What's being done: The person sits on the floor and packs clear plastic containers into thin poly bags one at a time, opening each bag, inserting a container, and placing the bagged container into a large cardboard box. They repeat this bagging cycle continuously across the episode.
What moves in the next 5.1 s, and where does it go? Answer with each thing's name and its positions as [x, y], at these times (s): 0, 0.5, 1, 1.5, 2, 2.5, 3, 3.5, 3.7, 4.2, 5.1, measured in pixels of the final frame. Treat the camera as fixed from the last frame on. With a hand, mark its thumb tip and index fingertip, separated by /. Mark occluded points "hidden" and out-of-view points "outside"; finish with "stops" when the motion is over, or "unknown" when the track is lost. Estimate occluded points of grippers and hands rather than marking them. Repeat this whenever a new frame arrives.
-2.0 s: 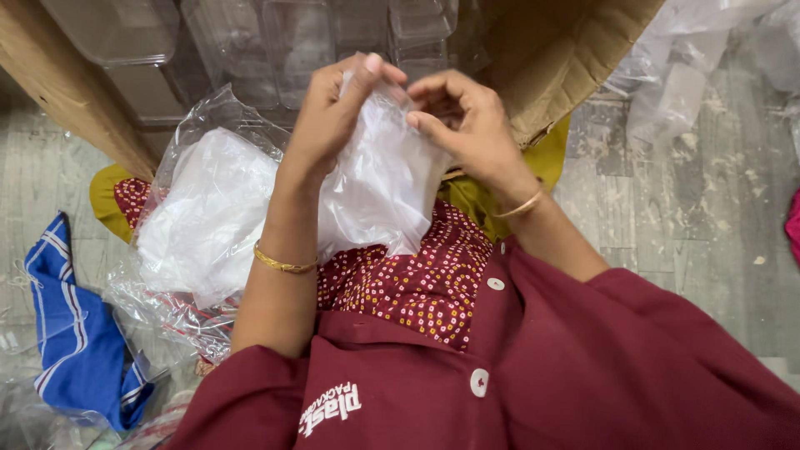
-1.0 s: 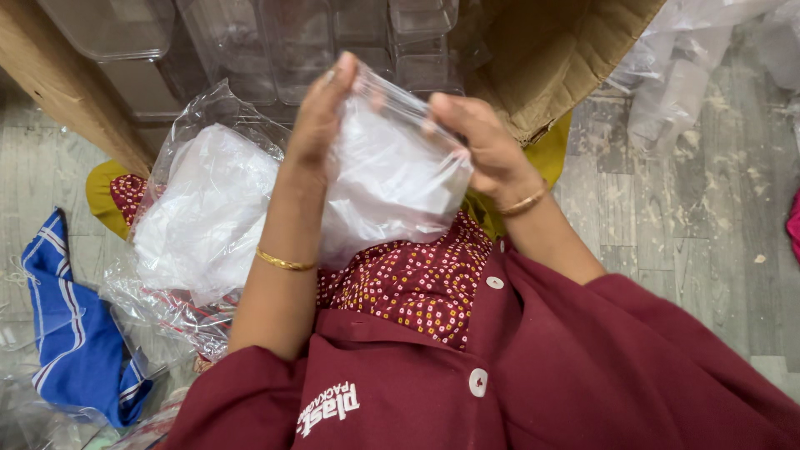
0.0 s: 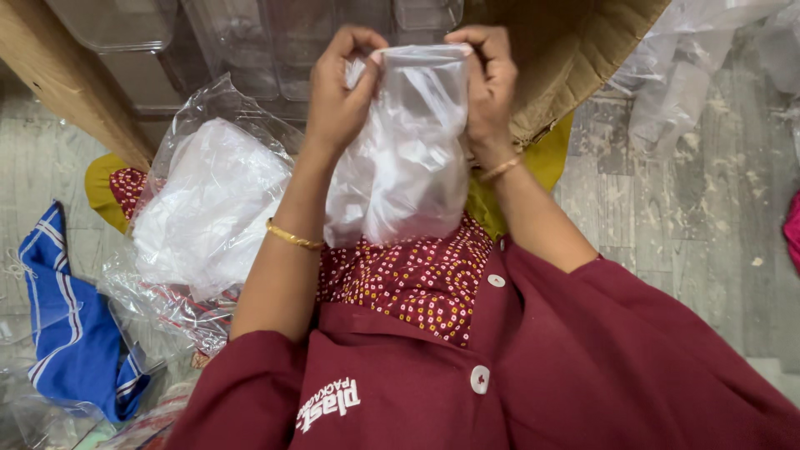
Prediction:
bunch of thin white poly bags: [375, 181] [401, 186] [391, 177] [398, 168] [400, 174] [386, 198] [406, 175] [390, 176] [388, 183] [393, 190] [426, 176]
thin clear poly bag: [419, 138] [422, 117] [676, 93] hidden hidden hidden hidden hidden hidden hidden hidden
clear plastic container: [422, 94] [429, 104] [689, 103] hidden hidden hidden hidden hidden hidden hidden hidden
thin clear poly bag: hidden hidden hidden hidden [417, 143] [424, 198] [486, 108] [478, 100] [461, 97] [438, 83] [619, 55]
clear plastic container: hidden hidden hidden hidden [426, 58] [426, 58] hidden hidden hidden [432, 96] [625, 62]
left hand: [380, 55]/[382, 47] [407, 35]/[397, 46] [403, 68]/[407, 73] [380, 50]/[402, 80] [405, 73]/[410, 63] [384, 94]/[378, 112] [419, 92]/[415, 63] [381, 75]/[385, 48] [376, 92]/[379, 69] [377, 106]/[392, 104] [446, 94]/[446, 80]
right hand: [461, 50]/[455, 45] [451, 81]/[421, 83] [767, 124]/[733, 107] [733, 1]/outside [436, 91]/[431, 87] [503, 105]/[494, 130] [478, 66]/[480, 56] [439, 116]/[453, 89] [431, 116]/[446, 85] [452, 94]/[446, 87] [630, 116]/[694, 50]

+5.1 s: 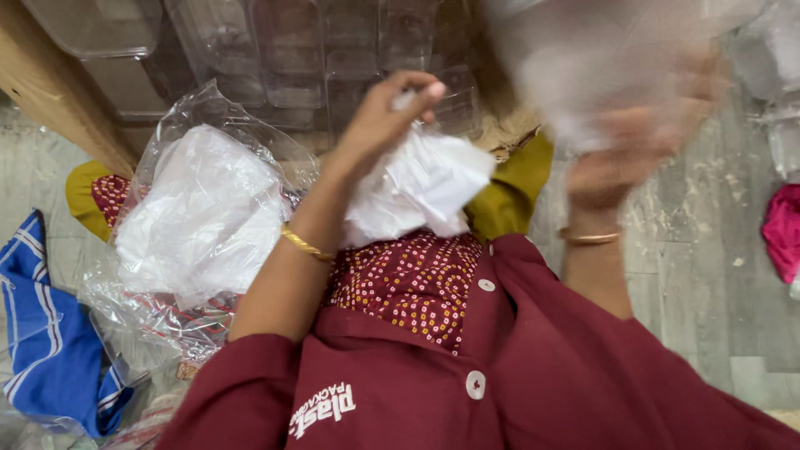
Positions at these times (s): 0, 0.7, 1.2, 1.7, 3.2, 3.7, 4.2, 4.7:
bunch of thin white poly bags: [415, 181] [392, 166] [361, 177] [388, 149] [394, 158] [404, 177] [417, 192] [421, 170]
thin clear poly bag: hidden hidden hidden hidden [457, 109] [467, 123] [395, 103] [626, 69]
clear plastic container: [450, 103] [450, 103] [455, 86] hidden hidden [461, 117] [405, 104] [629, 75]
left hand: [434, 100]/[434, 87] [377, 71]/[394, 92] [341, 102]/[340, 94] [365, 41]/[375, 65] [375, 71]/[373, 41] [387, 91]/[396, 94] [415, 112]/[420, 106] [428, 78]/[429, 73]
right hand: [612, 121]/[671, 57] [676, 20]/[676, 9] [457, 121]/[499, 42] [419, 72]/[427, 47] [440, 70]/[431, 42] [460, 89]/[451, 65] [472, 81]/[456, 47] [623, 93]/[703, 69]

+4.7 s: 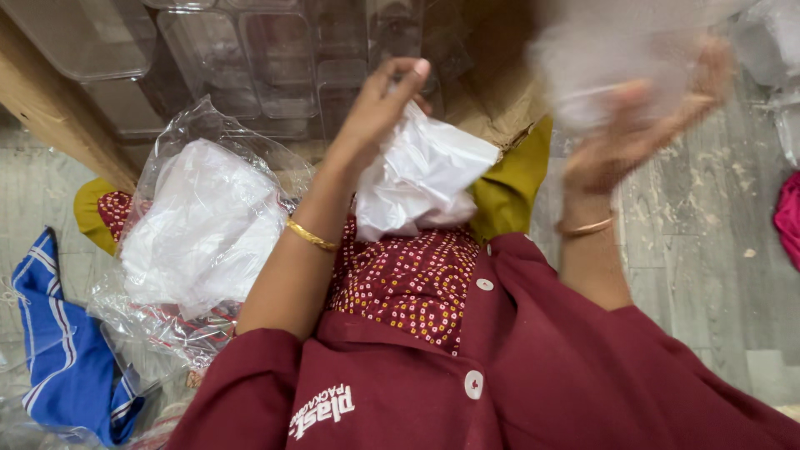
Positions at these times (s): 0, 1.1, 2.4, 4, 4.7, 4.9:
bunch of thin white poly bags: [419, 172] [400, 170] [397, 177] [402, 154] [406, 165] [405, 167]
clear plastic container: hidden [397, 51] [402, 93] hidden hidden hidden
left hand: [421, 81]/[423, 76] [394, 98]/[399, 91] [359, 67]/[373, 60] [372, 58]/[391, 76] [406, 83]/[397, 95] [390, 84]/[396, 98]
right hand: [616, 87]/[698, 58] [413, 104]/[414, 99] [438, 55]/[431, 45] outside [439, 92]/[435, 94] [449, 96]/[443, 109]

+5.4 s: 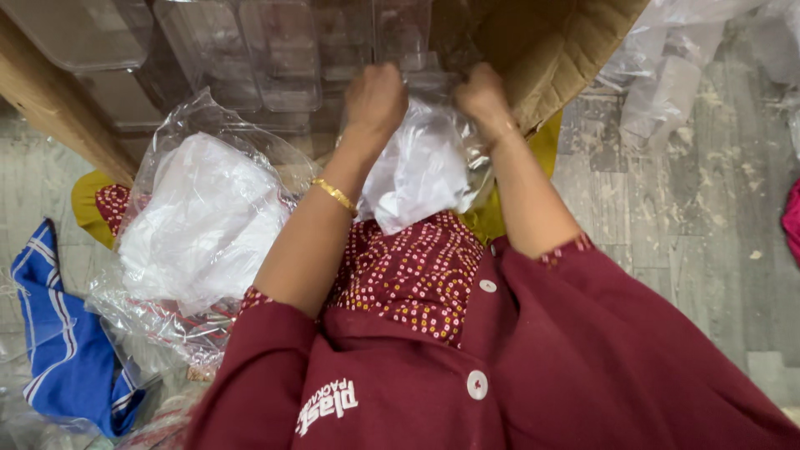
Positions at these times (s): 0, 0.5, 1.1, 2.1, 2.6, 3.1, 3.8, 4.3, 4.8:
bunch of thin white poly bags: [415, 169] [413, 157] [412, 155] [423, 200] [420, 171] [418, 162] [415, 167] [405, 174] [406, 163]
thin clear poly bag: [431, 131] [419, 126] [422, 123] [353, 93] [666, 29] hidden hidden hidden hidden
clear plastic container: [425, 90] [423, 100] [431, 97] [365, 96] [672, 25] hidden hidden hidden hidden
thin clear poly bag: hidden hidden hidden hidden hidden hidden [419, 122] [413, 136] [410, 80]
left hand: [396, 87]/[394, 80] [394, 58]/[390, 47] [393, 51]/[402, 42] [404, 68]/[426, 67] [411, 61]/[427, 80] [380, 43]/[415, 65] [406, 77]/[403, 77] [375, 57]/[392, 80] [382, 53]/[371, 55]
right hand: [454, 76]/[455, 71] [461, 86]/[450, 59] [461, 40]/[454, 47] [408, 152]/[426, 40] outside/[707, 25] unknown

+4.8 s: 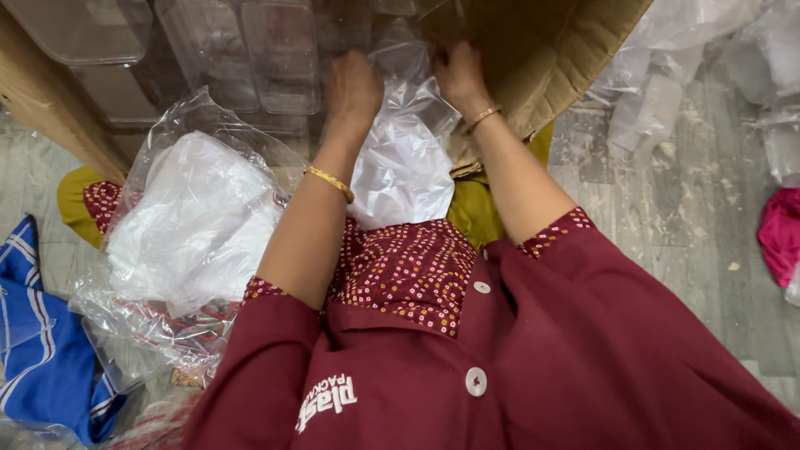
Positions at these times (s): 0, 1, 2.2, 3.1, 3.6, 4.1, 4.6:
bunch of thin white poly bags: [400, 169] [408, 189] [368, 210] [330, 255] [315, 262] [313, 264] [336, 247]
thin clear poly bag: [406, 87] [384, 80] [635, 168] [665, 7] hidden hidden hidden
clear plastic container: [402, 60] [396, 89] [639, 168] [669, 2] hidden hidden hidden
left hand: [379, 60]/[368, 62] [414, 92]/[427, 101] [377, 116]/[388, 139] [334, 173]/[346, 191] [322, 183]/[332, 201] [319, 182]/[330, 202] [337, 154]/[349, 174]
right hand: [433, 42]/[423, 15] [444, 67]/[429, 53] [652, 161]/[648, 193] [605, 33]/[606, 35] [523, 31]/[520, 32] unknown

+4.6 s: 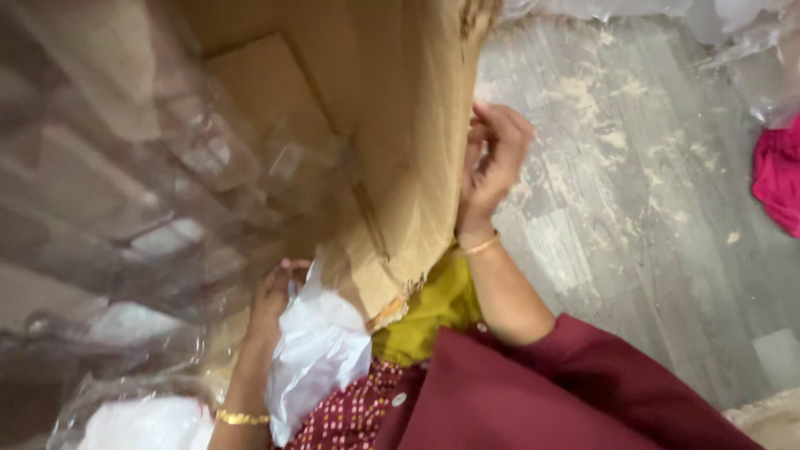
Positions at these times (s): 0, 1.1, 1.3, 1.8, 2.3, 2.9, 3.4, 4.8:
bunch of thin white poly bags: [319, 350] [312, 341] [314, 335] [318, 331] [301, 310] [314, 308] [329, 303] [358, 269]
thin clear poly bag: hidden hidden hidden hidden hidden [311, 268] [313, 263] [334, 205]
clear plastic container: hidden [323, 153] [328, 154] [331, 167] [293, 182] [266, 205] [266, 205] [316, 188]
left hand: [285, 261]/[307, 268] [270, 259]/[294, 252] [272, 259]/[295, 253] [272, 258]/[297, 250] [201, 246]/[242, 227] [251, 243]/[263, 223] [268, 234]/[268, 223] [273, 200]/[282, 194]
right hand: [470, 120]/[483, 101] [307, 167]/[316, 111] [312, 163]/[320, 126] [318, 175]/[327, 111] [307, 212]/[309, 156] [291, 219]/[291, 209] [293, 215]/[291, 213] [308, 163]/[312, 165]

